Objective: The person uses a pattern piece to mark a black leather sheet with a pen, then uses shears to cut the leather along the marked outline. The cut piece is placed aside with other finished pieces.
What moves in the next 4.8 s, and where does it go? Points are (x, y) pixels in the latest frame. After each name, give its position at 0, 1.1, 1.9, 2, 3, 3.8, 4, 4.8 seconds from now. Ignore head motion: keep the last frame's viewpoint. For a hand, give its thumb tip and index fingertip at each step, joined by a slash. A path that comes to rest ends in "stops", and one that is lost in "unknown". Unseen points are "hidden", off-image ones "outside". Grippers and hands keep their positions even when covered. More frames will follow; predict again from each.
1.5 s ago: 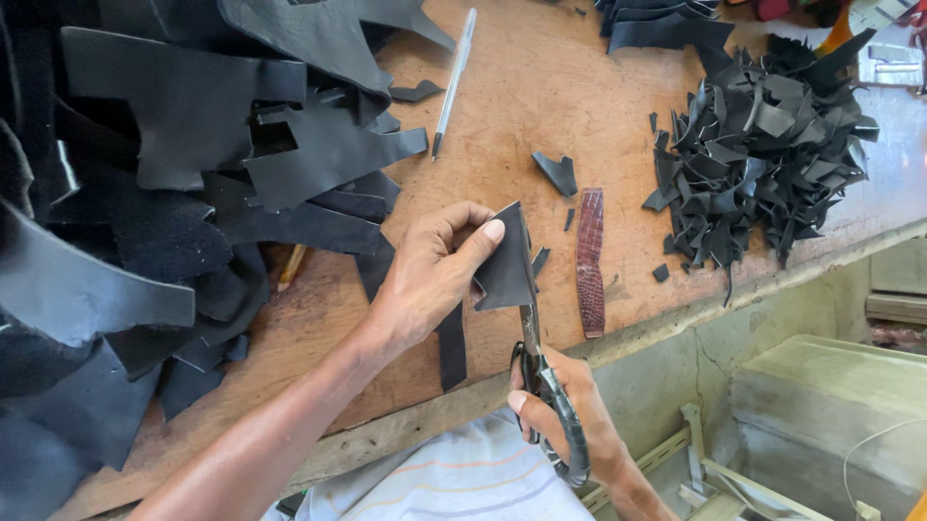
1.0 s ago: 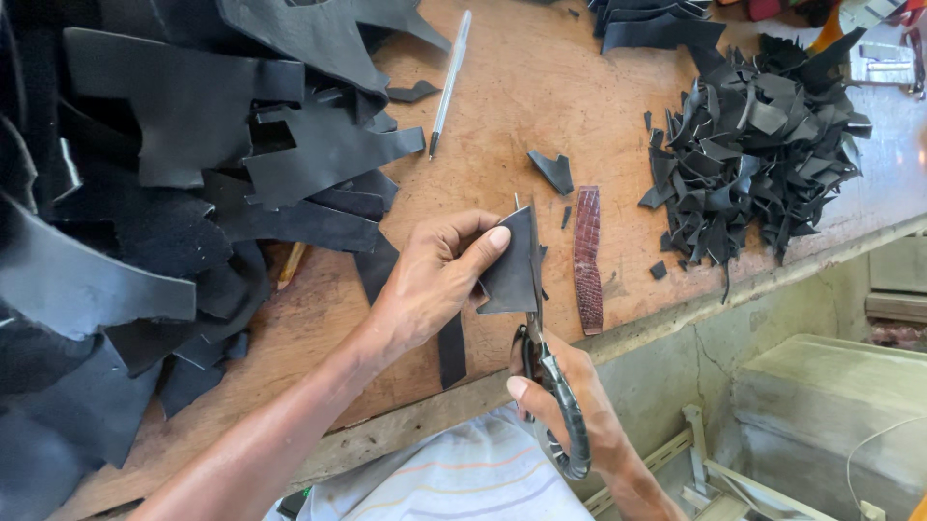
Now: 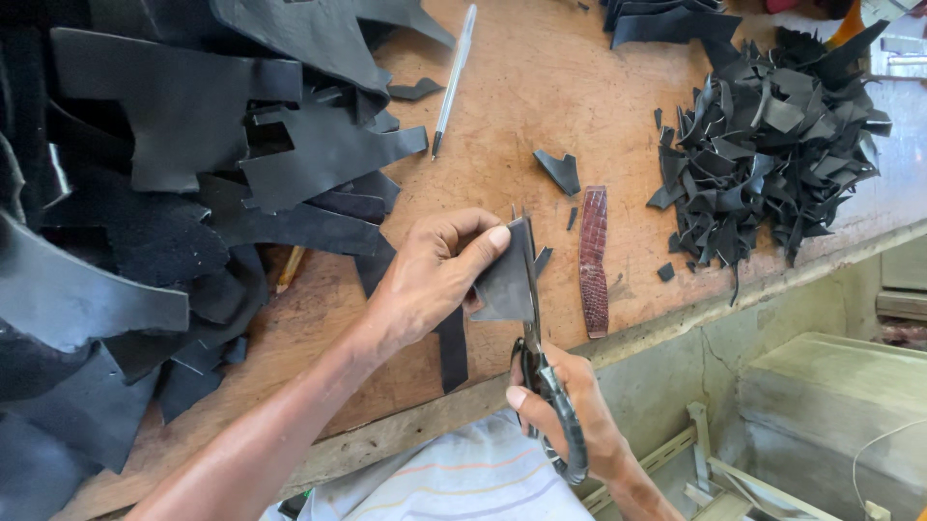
black-handled metal shears: (535, 352) (535, 346) (601, 210) (617, 212) (514, 275) (522, 277) (521, 276) (510, 269)
small angular black leather piece: (507, 281) (501, 288) (518, 290) (506, 329) stops
larger curved black leather piece: (450, 336) (450, 336) (450, 336) (450, 336) (417, 298) (426, 290) (436, 289) (435, 279)
left hand: (507, 238)/(517, 256) (509, 244)/(519, 263) (507, 294)/(497, 265) (470, 298)/(455, 262) (427, 336)/(374, 264) (449, 327)/(379, 263) (449, 319)/(403, 275) (448, 307)/(405, 255)
right hand: (514, 392)/(518, 387) (522, 386)/(530, 391) (561, 254)/(606, 247) (576, 257)/(616, 248) (503, 328)/(515, 290) (512, 337)/(521, 301) (510, 337)/(522, 300) (506, 326)/(522, 292)

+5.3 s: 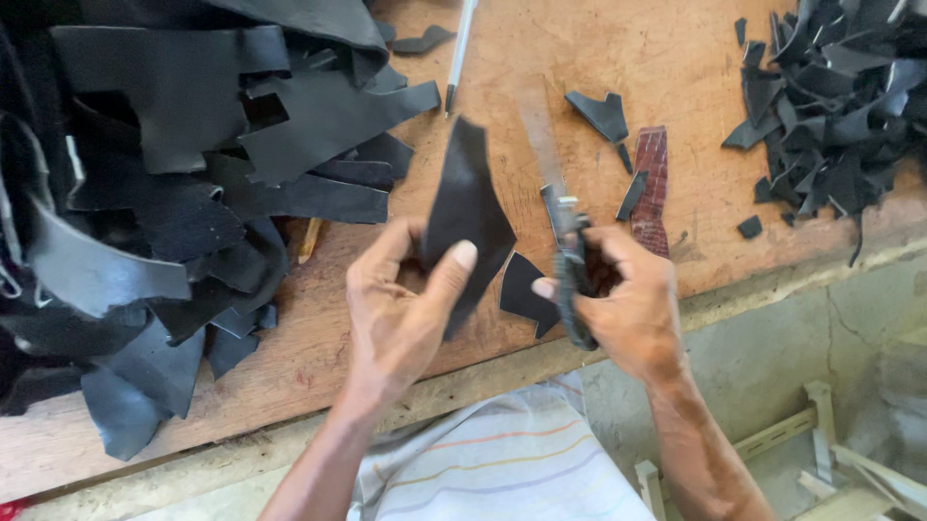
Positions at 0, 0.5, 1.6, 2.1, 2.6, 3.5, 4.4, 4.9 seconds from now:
black-handled metal shears: (563, 220) (644, 296) (588, 302) (583, 300) (581, 298) (584, 302) (597, 305) (595, 303)
larger curved black leather piece: (468, 217) (527, 126) (540, 154) (539, 158) (539, 156) (543, 164) stops
left hand: (467, 246)/(459, 231) (523, 170)/(517, 119) (529, 198)/(535, 159) (528, 200)/(532, 161) (529, 199)/(533, 158) (531, 211)/(537, 167) (530, 211)/(536, 168) (535, 217)/(539, 180)
right hand: (544, 289)/(573, 248) (623, 355)/(611, 331) (565, 359)/(575, 340) (563, 354)/(567, 344) (558, 348)/(567, 346) (562, 354)/(567, 326) (576, 361)/(590, 346) (566, 359)/(558, 294)

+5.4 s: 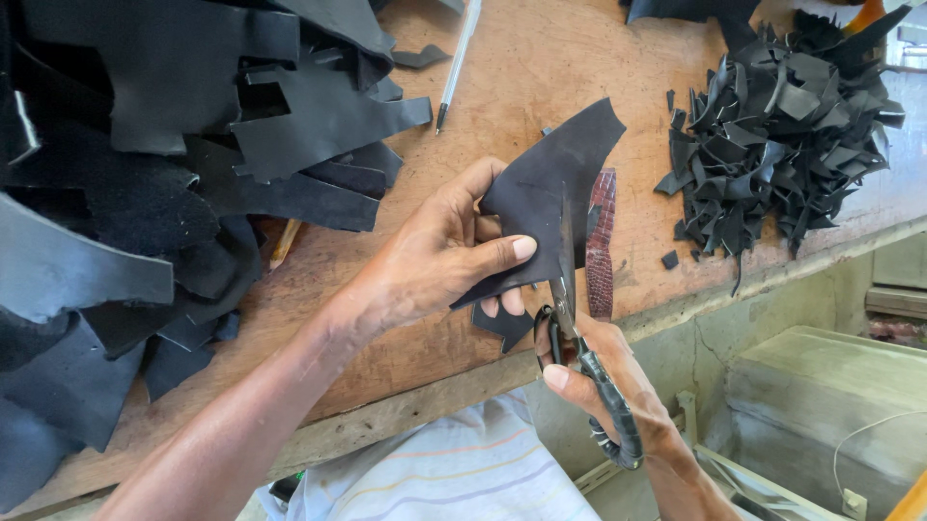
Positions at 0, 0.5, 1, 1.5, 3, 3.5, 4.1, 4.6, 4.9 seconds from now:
larger curved black leather piece: (547, 197) (535, 202) (527, 206) (522, 204) (532, 228) (529, 239) stops
left hand: (531, 240)/(533, 206) (530, 237)/(535, 198) (525, 238)/(536, 236) (523, 236)/(531, 238) (537, 256)/(544, 244) (524, 224)/(535, 214) stops
right hand: (552, 372)/(542, 349) (548, 367)/(538, 349) (546, 359)/(521, 309) (541, 351)/(521, 298) (556, 370)/(556, 374) (545, 372)/(549, 376) (542, 361)/(540, 356) stops

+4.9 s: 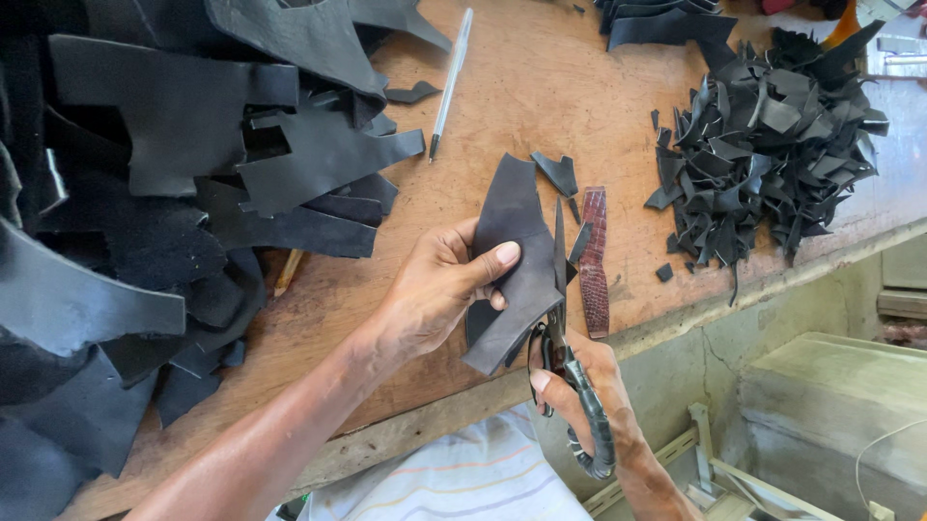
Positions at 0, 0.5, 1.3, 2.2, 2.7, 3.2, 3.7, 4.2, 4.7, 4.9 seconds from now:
black-handled metal shears: (559, 342) (561, 349) (563, 355) (561, 351) (560, 351) (559, 354) (562, 363) (559, 350) (556, 349) (551, 346)
larger curved black leather piece: (520, 262) (519, 263) (518, 270) (522, 290) (522, 290) (518, 293) (515, 296) (517, 306) (513, 318) (503, 313)
left hand: (514, 250)/(531, 242) (515, 250)/(532, 242) (517, 253)/(532, 244) (517, 255)/(534, 251) (519, 253)/(537, 253) (519, 256)/(540, 249) (517, 248)/(530, 257) (519, 250)/(534, 258) stops
right hand: (538, 377)/(539, 374) (542, 377)/(544, 383) (546, 383)/(553, 393) (537, 386)/(529, 356) (535, 374)/(531, 366) (542, 375)/(542, 383) (540, 386)/(554, 395) (530, 368)/(523, 359) (539, 377)/(539, 376) (535, 367)/(539, 375)

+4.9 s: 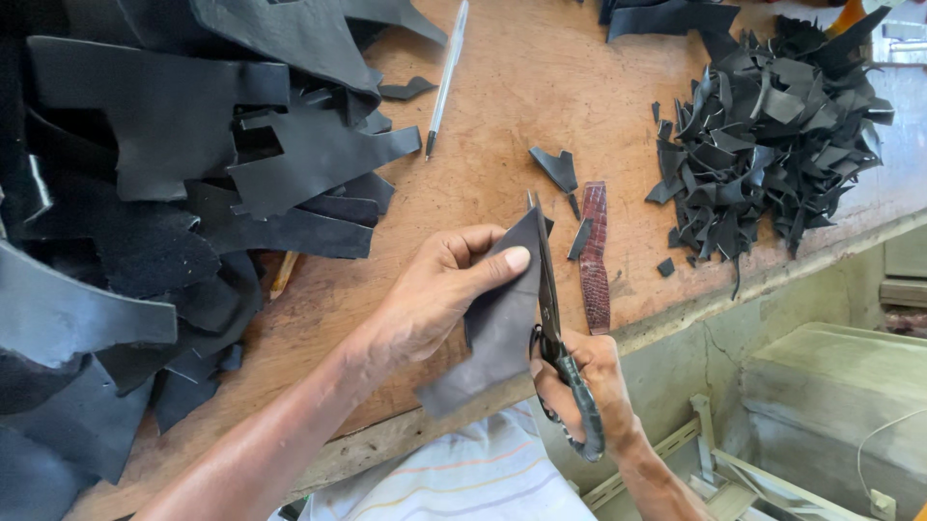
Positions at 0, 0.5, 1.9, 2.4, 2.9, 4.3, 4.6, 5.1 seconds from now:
black-handled metal shears: (552, 344) (580, 346) (592, 331) (564, 351) (547, 356) (543, 352) (540, 347) (551, 360)
larger curved black leather piece: (503, 313) (483, 312) (498, 211) (491, 210) (491, 212) (505, 236) (500, 233) (519, 262)
left hand: (523, 260)/(537, 260) (511, 303)/(527, 280) (489, 241)/(479, 194) (486, 237)/(472, 196) (498, 250)/(478, 196) (510, 257)/(503, 224) (504, 256)/(501, 220) (522, 286)/(524, 245)
right hand: (536, 366)/(540, 374) (557, 389)/(569, 369) (568, 373)/(562, 362) (540, 384)/(539, 380) (527, 393)/(526, 392) (528, 386)/(533, 391) (521, 381)/(528, 392) (530, 383)/(536, 390)

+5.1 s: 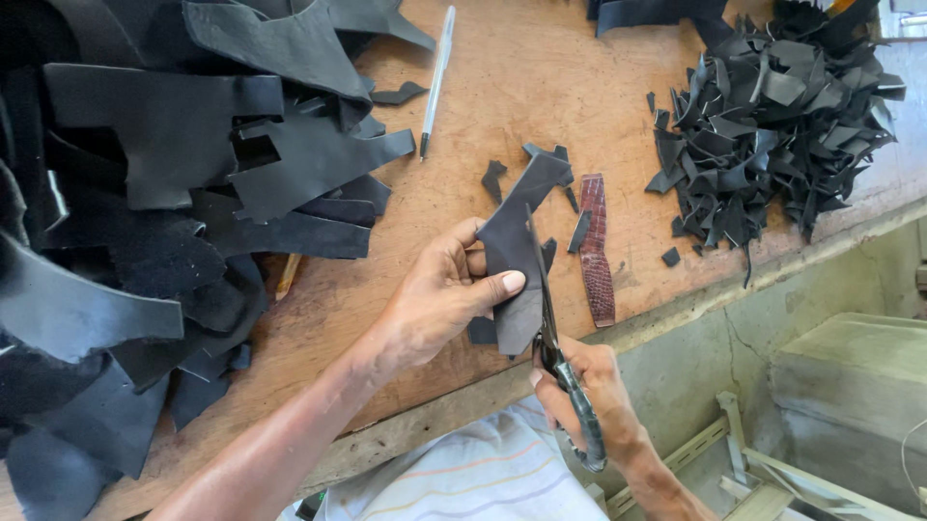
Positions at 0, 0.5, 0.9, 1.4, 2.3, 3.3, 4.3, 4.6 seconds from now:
black-handled metal shears: (552, 350) (559, 358) (560, 357) (563, 355) (584, 316) (557, 188) stops
small angular black leather piece: (482, 330) (482, 330) (482, 330) (482, 330) hidden (509, 319) (495, 318) (495, 319)
larger curved black leather piece: (516, 255) (525, 295) (524, 297) (526, 314) (522, 312) (431, 310) (395, 300) (396, 301)
left hand: (519, 278)/(520, 238) (525, 265)/(529, 271) (529, 277)/(535, 272) (532, 278)/(537, 284) (539, 301)/(546, 280) (388, 339)/(413, 278) (444, 381)/(452, 328) (442, 377)/(449, 322)
right hand: (535, 375)/(541, 382) (531, 378)/(520, 349) (538, 378)/(535, 379) (538, 380)/(532, 369) (553, 335)/(567, 355) (497, 364)/(497, 307) (496, 359)/(473, 313) (496, 357)/(473, 316)

